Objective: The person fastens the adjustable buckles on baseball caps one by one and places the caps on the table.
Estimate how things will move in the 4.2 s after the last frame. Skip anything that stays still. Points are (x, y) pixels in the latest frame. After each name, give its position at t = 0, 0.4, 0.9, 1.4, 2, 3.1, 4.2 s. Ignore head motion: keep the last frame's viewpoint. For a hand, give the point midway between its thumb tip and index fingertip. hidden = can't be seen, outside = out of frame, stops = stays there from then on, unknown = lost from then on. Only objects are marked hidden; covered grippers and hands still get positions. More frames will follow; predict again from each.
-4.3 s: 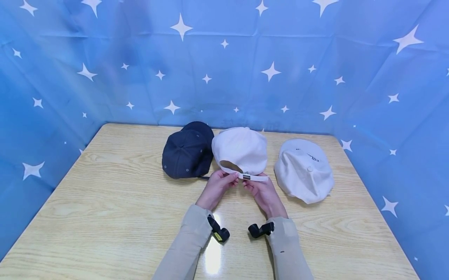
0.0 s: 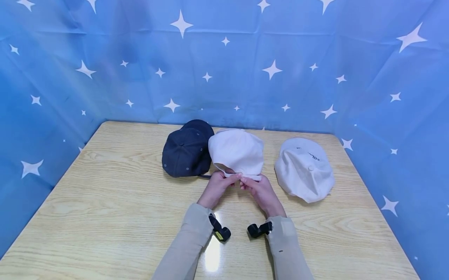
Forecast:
white baseball cap: (236, 152) (238, 151) (242, 149) (244, 152) (246, 156) (245, 158) hidden
left hand: (245, 176) (242, 170) (231, 160) (232, 162) (231, 159) (229, 157) unknown
right hand: (248, 178) (252, 174) (261, 167) (266, 165) (272, 163) (274, 159) unknown

